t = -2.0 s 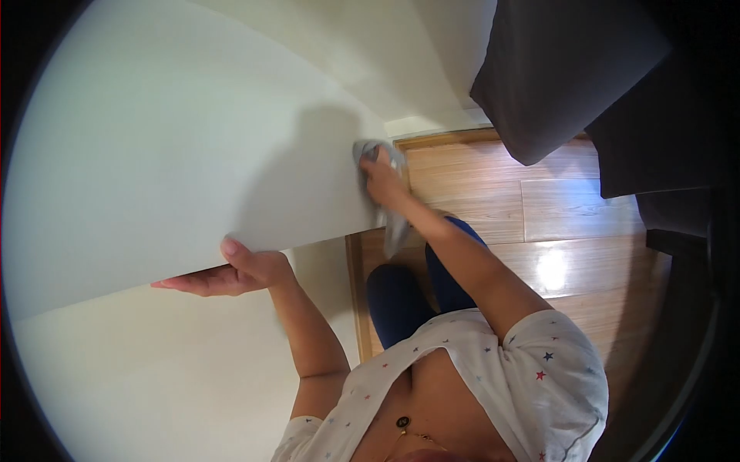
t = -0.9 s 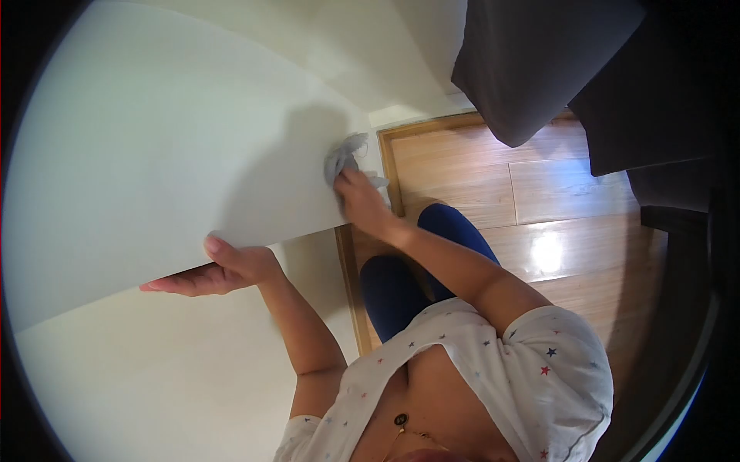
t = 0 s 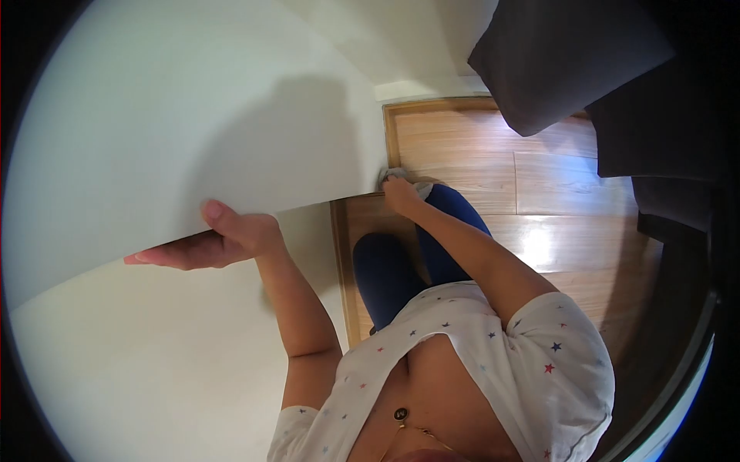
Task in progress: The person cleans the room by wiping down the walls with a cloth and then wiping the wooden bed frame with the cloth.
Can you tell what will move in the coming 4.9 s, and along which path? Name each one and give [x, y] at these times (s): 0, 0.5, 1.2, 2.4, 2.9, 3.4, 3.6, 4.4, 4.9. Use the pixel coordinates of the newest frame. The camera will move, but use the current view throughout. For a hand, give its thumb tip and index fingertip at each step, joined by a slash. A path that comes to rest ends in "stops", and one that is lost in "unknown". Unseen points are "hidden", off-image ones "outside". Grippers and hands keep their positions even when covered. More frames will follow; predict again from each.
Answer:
gray cleaning cloth: [391, 176] [384, 179] [380, 172] [366, 156] [372, 159] [367, 161] [367, 176] [390, 160] [378, 90]
left hand: [209, 199]/[129, 258] [210, 203]/[140, 263] [221, 195]/[143, 248] [215, 195]/[137, 253] [212, 199]/[135, 257] [209, 211]/[140, 276] [216, 212]/[143, 270] [237, 188]/[169, 222] [237, 194]/[170, 225]
right hand: [387, 194]/[386, 191] [387, 184]/[389, 184] [378, 181]/[380, 180] [361, 166]/[361, 163] [366, 160]/[368, 159] [365, 173]/[366, 170] [362, 197]/[362, 190] [392, 168]/[388, 163] [383, 101]/[377, 85]

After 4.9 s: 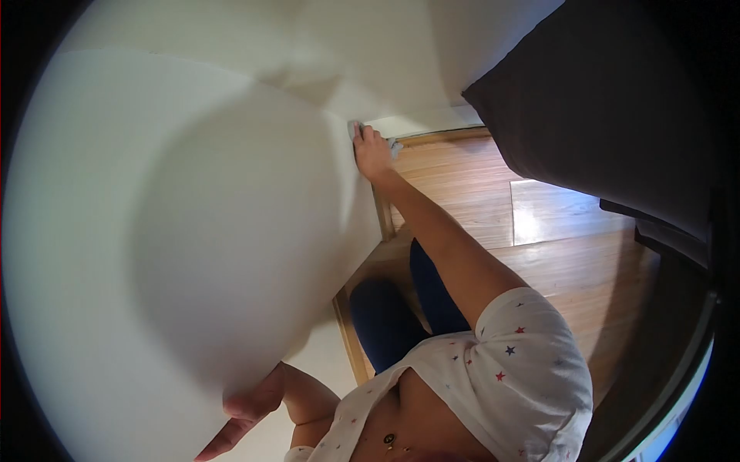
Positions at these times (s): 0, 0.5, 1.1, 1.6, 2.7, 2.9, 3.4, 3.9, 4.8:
gray cleaning cloth: [356, 132] [394, 116] [457, 95] [465, 92] [483, 84] [504, 50] [499, 69] hidden hidden
left hand: [234, 392]/[186, 431] [226, 408]/[184, 449] [233, 428]/outside [239, 453]/outside [311, 416]/[281, 419] [281, 439]/[247, 446] outside outside outside
right hand: [363, 144]/[355, 126] [510, 131]/[515, 126] [476, 88]/[480, 89] [479, 84]/[482, 86] [464, 116]/[474, 90] [472, 101]/[491, 83] [486, 83]/[484, 54] unknown

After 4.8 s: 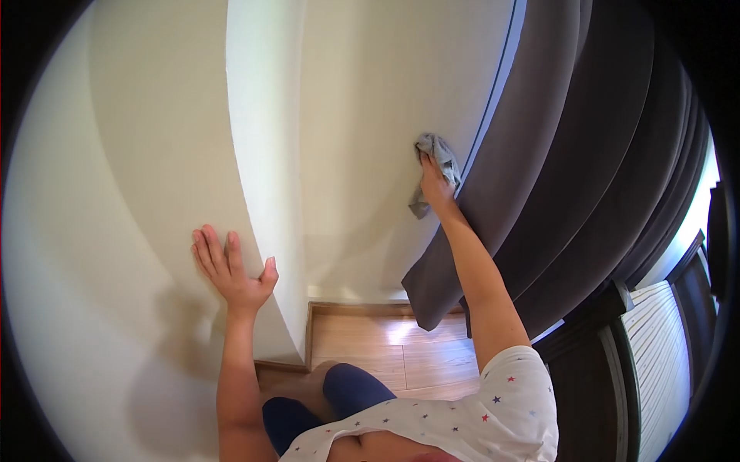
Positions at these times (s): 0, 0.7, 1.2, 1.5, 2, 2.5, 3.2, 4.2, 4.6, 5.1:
gray cleaning cloth: [436, 159] [442, 137] [476, 137] [559, 195] [490, 99] [418, 131] [460, 85] [382, 118] [400, 70] [390, 74]
dark gray curtain: [572, 167] [572, 167] [574, 162] [616, 169] [576, 154] stops
right hand: [434, 162]/[430, 142] [444, 141]/[437, 125] [477, 146]/[478, 130] [566, 186]/[576, 175] [491, 96]/[497, 84] [424, 143]/[418, 126] [454, 93]/[452, 75] [396, 123]/[383, 111] [402, 84]/[397, 68] [389, 93]/[382, 77]

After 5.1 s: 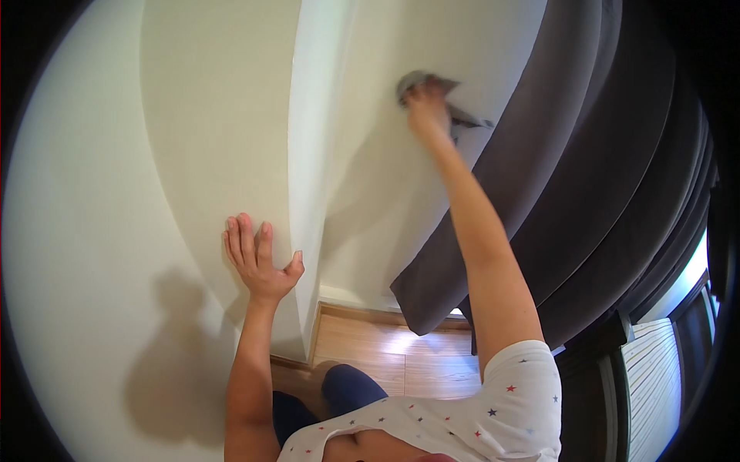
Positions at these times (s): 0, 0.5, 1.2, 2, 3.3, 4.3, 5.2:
gray cleaning cloth: [421, 88] [508, 109] [335, 166] [470, 161] [395, 323] [529, 320] [604, 416]
dark gray curtain: [584, 173] [584, 173] [584, 173] [584, 173] [520, 268] [581, 299] [534, 243]
left hand: [297, 248]/[267, 222] [294, 251]/[263, 225] [281, 245]/[249, 217] [288, 248]/[256, 222] [292, 246]/[257, 217] [291, 239]/[260, 217] [310, 270]/[266, 226]
right hand: [419, 106]/[413, 89] [486, 107]/[504, 95] [341, 181]/[337, 161] [455, 156]/[483, 159] [418, 306]/[406, 307] [539, 309]/[530, 315] [625, 407]/[622, 406]

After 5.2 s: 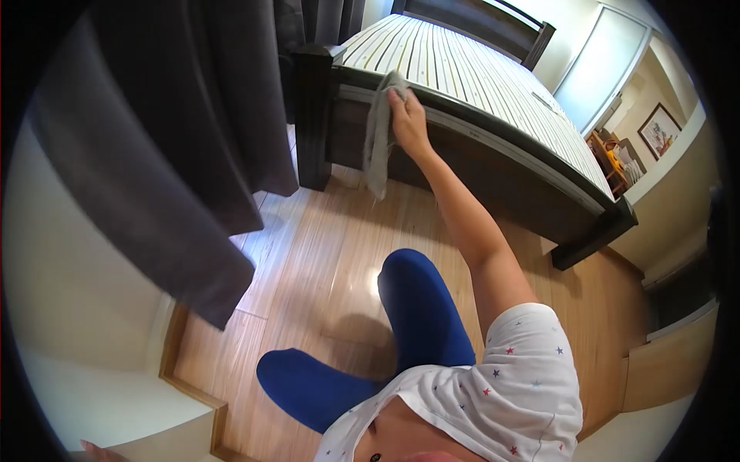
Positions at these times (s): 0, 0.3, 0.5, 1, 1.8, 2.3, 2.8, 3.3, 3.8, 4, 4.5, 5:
gray cleaning cloth: [382, 121] [426, 74] [418, 87] [432, 81] [421, 93] [526, 145] [385, 98] [365, 86] [350, 54] [308, 57] [295, 55] [313, 58]
right hand: [392, 92]/[389, 94] [418, 85]/[424, 78] [408, 89]/[414, 84] [420, 86]/[425, 78] [413, 95]/[422, 85] [529, 129]/[533, 133] [373, 90]/[380, 74] [369, 89]/[367, 74] [349, 51]/[347, 42] [313, 50]/[323, 43] [301, 45]/[304, 44] [316, 48]/[316, 44]

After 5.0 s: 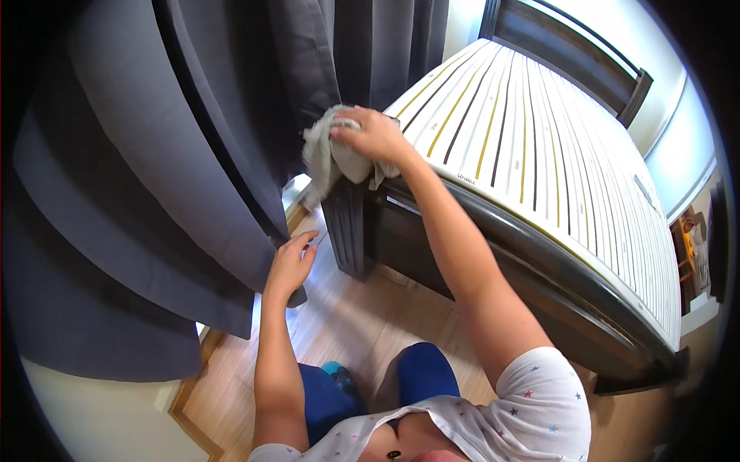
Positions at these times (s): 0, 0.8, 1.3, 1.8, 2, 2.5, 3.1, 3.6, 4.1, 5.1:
gray cleaning cloth: [333, 150] [360, 270] [308, 162] [321, 193] [322, 214] [342, 206] [347, 249] [342, 249] [338, 260] [336, 233]
left hand: [314, 248]/[315, 234] [343, 247]/[350, 254] [335, 173]/[322, 163] [349, 207]/[338, 189] [348, 215]/[336, 201] [380, 222]/[365, 205] [370, 248]/[364, 240] [359, 242]/[354, 235] [329, 254]/[339, 256] [328, 214]/[345, 219]
right hand: [335, 134]/[341, 118] [363, 259]/[366, 242] [477, 203]/[483, 188] [471, 205]/[480, 198] [471, 205]/[479, 198] [470, 206]/[479, 198] [471, 206]/[481, 197] [475, 206]/[483, 196] stops

